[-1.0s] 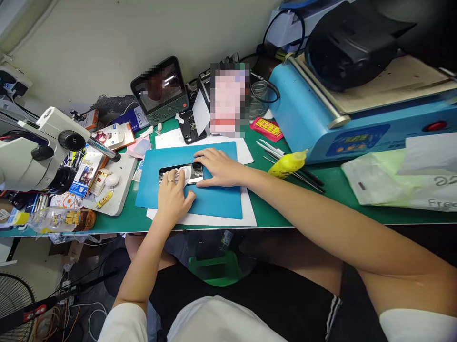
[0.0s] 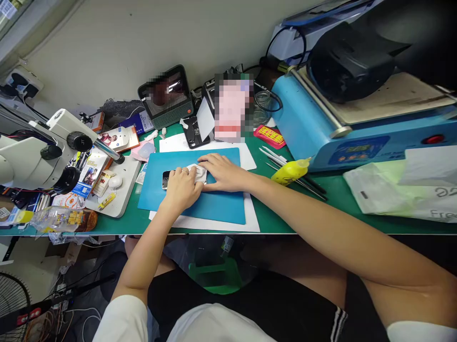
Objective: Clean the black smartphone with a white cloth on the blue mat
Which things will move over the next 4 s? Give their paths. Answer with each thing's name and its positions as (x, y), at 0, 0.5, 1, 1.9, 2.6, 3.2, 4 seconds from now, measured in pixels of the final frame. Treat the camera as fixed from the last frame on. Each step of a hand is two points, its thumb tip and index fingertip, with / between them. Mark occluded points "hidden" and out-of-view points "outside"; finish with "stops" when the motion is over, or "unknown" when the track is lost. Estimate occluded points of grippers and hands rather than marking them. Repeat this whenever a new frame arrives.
white cloth: (199, 174) (197, 176) (189, 184) (187, 184) (193, 183) (186, 184) (171, 179)
left hand: (195, 180)/(194, 173) (193, 182)/(193, 174) (184, 188)/(184, 183) (188, 177)/(182, 182) (196, 176)/(187, 182) (191, 177)/(180, 180) (176, 174)/(166, 177)

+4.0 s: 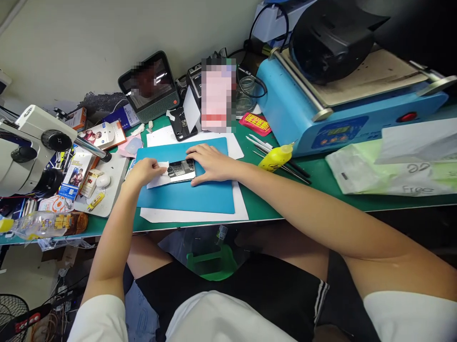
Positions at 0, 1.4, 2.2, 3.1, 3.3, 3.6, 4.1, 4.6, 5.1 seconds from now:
white cloth: (160, 176) (173, 170) (180, 170) (171, 171) (181, 170) (173, 170) (174, 170) (187, 171) (185, 178)
left hand: (165, 170)/(154, 174) (179, 164)/(171, 166) (183, 163)/(175, 167) (176, 165)/(169, 169) (183, 162)/(177, 167) (178, 164)/(171, 169) (177, 164)/(170, 168) (188, 162)/(183, 166) (187, 173)/(181, 180)

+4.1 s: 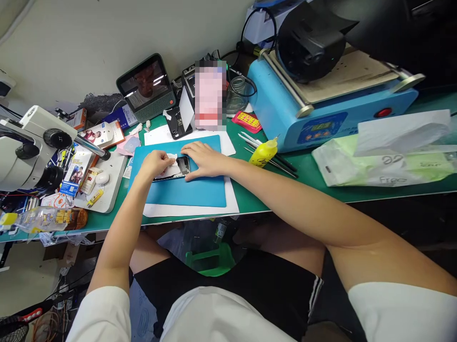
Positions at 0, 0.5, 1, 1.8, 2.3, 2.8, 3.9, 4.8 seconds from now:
white cloth: (170, 167) (182, 168) (180, 175) (173, 179) (154, 180) (151, 170) (167, 167) (166, 167)
left hand: (173, 161)/(167, 165) (184, 159)/(179, 163) (183, 170)/(177, 176) (178, 175)/(167, 179) (159, 177)/(150, 181) (156, 165)/(146, 170) (174, 161)/(164, 163) (174, 163)/(164, 162)

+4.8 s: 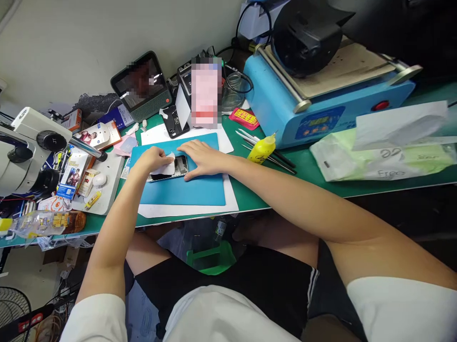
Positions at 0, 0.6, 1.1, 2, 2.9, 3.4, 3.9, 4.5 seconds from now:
white cloth: (165, 166) (167, 165) (171, 164) (182, 165) (160, 181) (148, 177) (151, 169) (175, 164)
left hand: (172, 162)/(162, 161) (173, 161)/(164, 160) (177, 160)/(167, 161) (185, 157)/(177, 161) (165, 176)/(154, 182) (152, 173)/(141, 180) (156, 166)/(144, 167) (182, 159)/(171, 160)

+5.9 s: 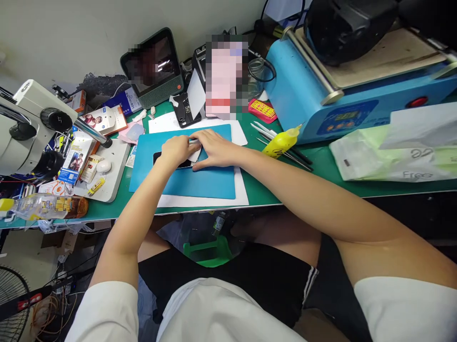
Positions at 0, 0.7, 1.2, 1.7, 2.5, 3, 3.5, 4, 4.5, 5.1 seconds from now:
white cloth: (193, 154) (190, 161) (144, 147) (153, 160) (155, 155) (156, 157) (155, 163) stops
left hand: (198, 146)/(188, 148) (195, 158)/(183, 164) (143, 141)/(143, 146) (165, 166)/(166, 152) (155, 154)/(152, 161) (151, 158)/(160, 154) (163, 174)/(159, 157) stops
right hand: (189, 170)/(184, 141) (190, 173)/(183, 143) (187, 170)/(182, 148) (194, 169)/(190, 150) (162, 153)/(159, 157) (160, 155)/(160, 158) (160, 153)/(159, 157) (159, 153)/(159, 158) stops

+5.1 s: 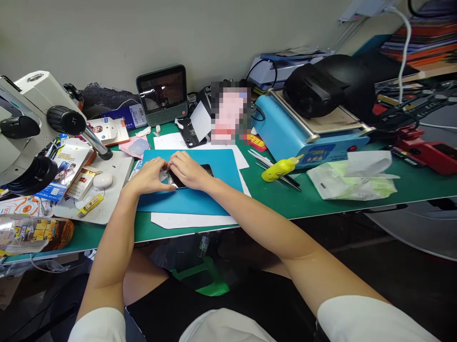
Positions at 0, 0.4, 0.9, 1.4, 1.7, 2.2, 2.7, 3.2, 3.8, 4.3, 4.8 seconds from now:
white cloth: (164, 177) (163, 176) (165, 171) (160, 169) (162, 169) (161, 162) (169, 174) (164, 179) (170, 181) (170, 181) (196, 179)
clear black-edged screen protector: hidden (188, 169) (188, 157) stops
left hand: (175, 188)/(168, 173) (175, 186)/(168, 172) (172, 166)/(169, 173) (159, 158)/(162, 155) (163, 166)/(162, 168) (158, 160)/(158, 164) (164, 174)/(162, 176) (185, 202)/(176, 181) (191, 202)/(177, 178) (198, 204)/(176, 176) (230, 208)/(207, 179)
right hand: (171, 165)/(170, 172) (175, 162)/(167, 167) (211, 142)/(204, 154) (218, 134)/(203, 142) (217, 136)/(205, 146) (197, 183)/(192, 166) (201, 156)/(200, 164) (199, 159)/(202, 164) (203, 163)/(197, 167) stops

